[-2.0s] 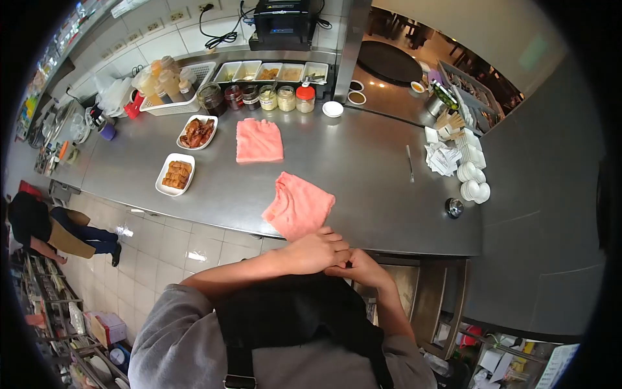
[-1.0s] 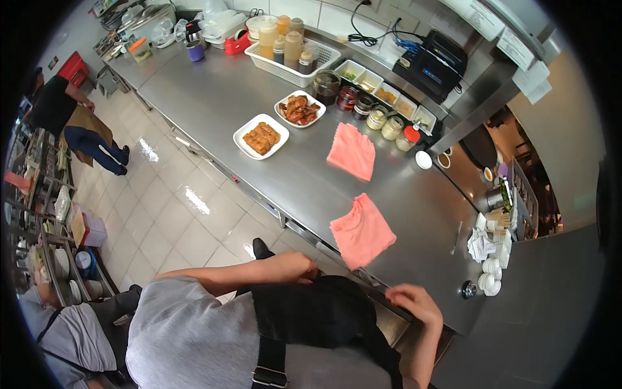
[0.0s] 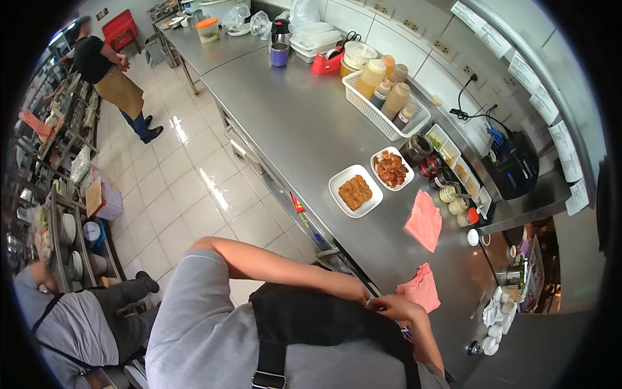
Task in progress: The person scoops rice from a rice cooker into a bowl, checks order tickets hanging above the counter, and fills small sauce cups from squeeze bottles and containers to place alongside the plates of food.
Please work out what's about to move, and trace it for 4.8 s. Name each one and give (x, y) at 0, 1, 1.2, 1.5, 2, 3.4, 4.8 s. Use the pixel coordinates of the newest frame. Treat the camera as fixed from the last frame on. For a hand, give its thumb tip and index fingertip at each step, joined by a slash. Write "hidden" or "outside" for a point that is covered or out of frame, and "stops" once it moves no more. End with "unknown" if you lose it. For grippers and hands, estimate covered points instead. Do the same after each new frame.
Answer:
white dish of fried rolls: (355, 192) (355, 192) (355, 192) (356, 191) (325, 153) (431, 217) (431, 209)
folded pink cloth: (424, 221) (425, 214) (422, 221) (402, 226) (396, 232) (396, 232) (293, 145)
left hand: (354, 312)/(355, 307) (362, 202)/(366, 200) (328, 176)/(327, 171) (332, 181)/(332, 184) (302, 146)/(303, 148) (415, 212)/(416, 210) (197, 154)/(200, 145)
right hand: (370, 316)/(366, 310) (413, 221)/(417, 214) (405, 218)/(418, 211) (393, 218)/(404, 207) (389, 191)/(391, 190) (453, 279)/(456, 278) (265, 124)/(275, 108)

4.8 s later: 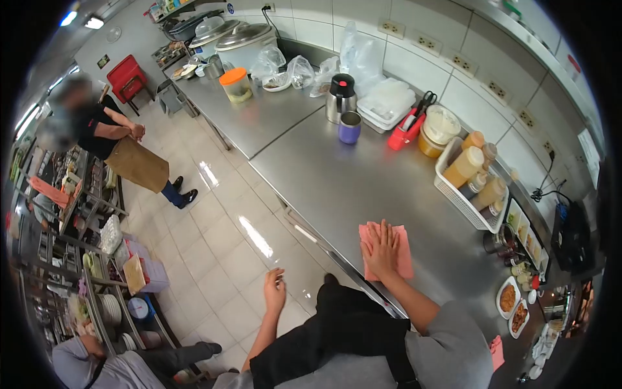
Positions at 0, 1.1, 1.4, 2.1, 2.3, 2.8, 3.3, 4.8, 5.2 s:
folded pink cloth: (386, 252) (287, 134) (265, 123) (223, 79) (223, 79) (223, 79) hidden hidden hidden
white rice bowl: hidden (202, 72) (202, 72) (202, 72) (204, 71) (205, 72) (206, 75) (189, 56) (194, 60)
steel rice cooker lid: (243, 36) (243, 36) (243, 36) (243, 36) (243, 36) (237, 36) (232, 29) (200, 49) (200, 49)
white rice paddle: hidden hidden hidden (204, 64) (208, 64) (231, 23) (234, 12) (239, 29) (252, 28)
left hand: (281, 281)/(282, 270) (182, 173)/(184, 173) (189, 99)/(192, 97) (193, 74)/(195, 70) (196, 72)/(198, 67) (198, 74)/(198, 72) (203, 75)/(200, 74) (178, 49)/(189, 48) (183, 50)/(195, 50)
right hand: (363, 245)/(372, 224) (268, 116)/(273, 108) (256, 103)/(264, 98) (203, 65)/(208, 61) (206, 66)/(211, 62) (231, 29)/(233, 25) (232, 19)/(238, 16) (239, 31)/(241, 28) (249, 32)/(250, 34)

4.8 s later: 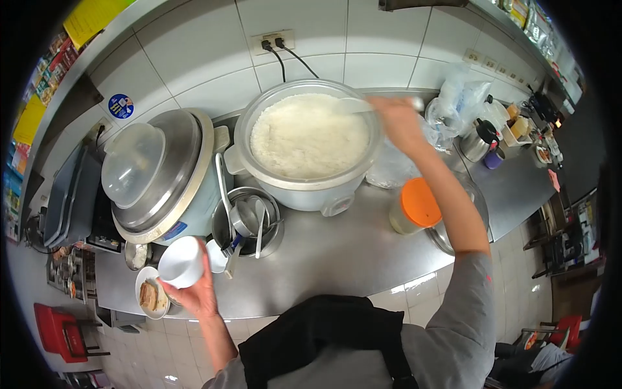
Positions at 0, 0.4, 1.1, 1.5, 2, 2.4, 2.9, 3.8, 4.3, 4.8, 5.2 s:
white rice bowl: (182, 263) (218, 258) (245, 214) (260, 175) (281, 149) (260, 161) (249, 179) (262, 166) (282, 146) (262, 136) (241, 142)
white rice paddle: (364, 105) (306, 93) (321, 147) (320, 132) (309, 122) (318, 90) (324, 115) (323, 126) (294, 129) (315, 96) (331, 130)
left hand: (158, 281)/(173, 246) (181, 269)/(211, 238) (201, 214)/(240, 193) (225, 163)/(257, 157) (242, 142)/(280, 130) (221, 160)/(260, 145) (207, 179)/(246, 161) (226, 158)/(257, 151) (248, 136)/(283, 126) (231, 137)/(261, 123) (210, 145)/(239, 128)
right hand: (380, 111)/(368, 100) (303, 106)/(302, 109) (317, 158)/(308, 160) (329, 134)/(321, 131) (305, 129)/(297, 123) (322, 93)/(319, 94) (324, 124)/(321, 125) (330, 127)/(339, 127) (318, 141)/(301, 131) (330, 114)/(320, 99) (346, 137)/(336, 127)

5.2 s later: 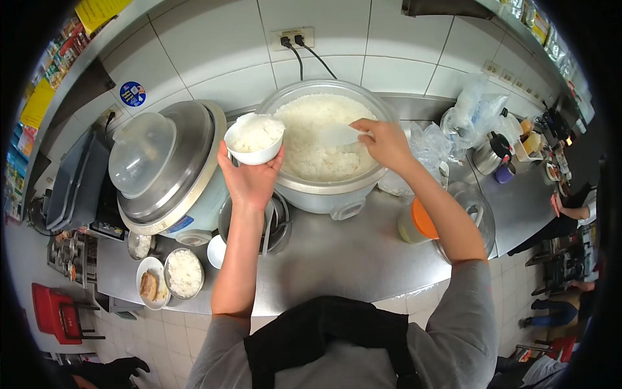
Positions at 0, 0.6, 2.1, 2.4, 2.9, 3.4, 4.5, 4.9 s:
white rice bowl: (255, 139) (261, 155) (293, 141) (289, 144) (292, 150) (280, 145) (291, 153) (292, 155)
white rice paddle: (348, 134) (351, 152) (317, 113) (306, 121) (309, 128) (324, 134) (319, 121) (304, 135)
left hand: (223, 141)/(254, 125) (222, 159)/(264, 143) (254, 139)/(294, 128) (250, 142)/(291, 129) (255, 144)/(297, 133) (248, 144)/(285, 128) (250, 150)/(289, 134) (248, 149)/(290, 135)
right hand: (362, 142)/(354, 132) (356, 158)/(345, 162) (346, 134)/(328, 116) (337, 140)/(316, 128) (341, 144)/(322, 132) (354, 149)/(337, 140) (344, 142)/(330, 123) (334, 142)/(315, 130)

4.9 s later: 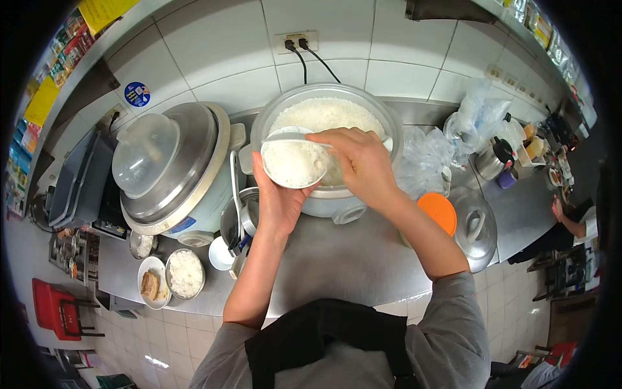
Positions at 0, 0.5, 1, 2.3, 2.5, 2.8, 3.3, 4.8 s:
white rice bowl: (294, 159) (255, 154) (253, 158) (305, 148) (308, 148) (306, 150) (305, 153) (301, 167)
white rice paddle: (306, 139) (332, 131) (325, 164) (331, 115) (322, 137) (326, 115) (325, 127) (328, 125)
left hand: (251, 152)/(292, 139) (217, 162)/(260, 141) (215, 163)/(251, 141) (274, 138)/(309, 136) (273, 137)/(307, 133) (269, 140)/(307, 136) (262, 140)/(303, 134) (258, 152)/(311, 146)
right hand: (336, 147)/(317, 134) (335, 135)/(322, 133) (329, 162)/(318, 162) (359, 134)/(344, 115) (358, 156)/(333, 142) (361, 128)/(342, 117) (356, 141)/(339, 128) (346, 145)/(336, 129)

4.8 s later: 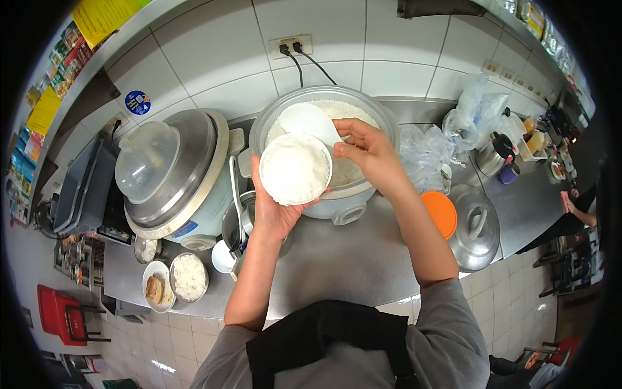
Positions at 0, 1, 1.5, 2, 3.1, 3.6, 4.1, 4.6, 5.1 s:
white rice bowl: (295, 169) (249, 169) (247, 173) (272, 168) (276, 182) (265, 185) (245, 216) (214, 260) (215, 275)
steel rice cooker lid: (472, 226) (472, 226) (472, 226) (472, 226) (472, 226) (472, 226) (472, 226) (470, 229) (467, 167)
white rice paddle: (320, 126) (332, 129) (334, 168) (312, 124) (286, 169) (302, 173) (441, 155) (488, 212) (511, 126)
left hand: (252, 156)/(305, 148) (214, 177)/(256, 160) (212, 184)/(246, 158) (238, 170)/(266, 151) (234, 183)/(269, 164) (226, 199)/(252, 168) (209, 223)/(245, 195) (184, 267)/(212, 236) (183, 280)/(212, 250)
right hand: (338, 146)/(328, 130) (347, 127)/(332, 125) (342, 169)/(330, 168) (330, 135)/(322, 121) (318, 179)/(298, 169) (316, 193)/(310, 170) (438, 165)/(454, 154) (475, 217)/(483, 224) (507, 137)/(516, 132)

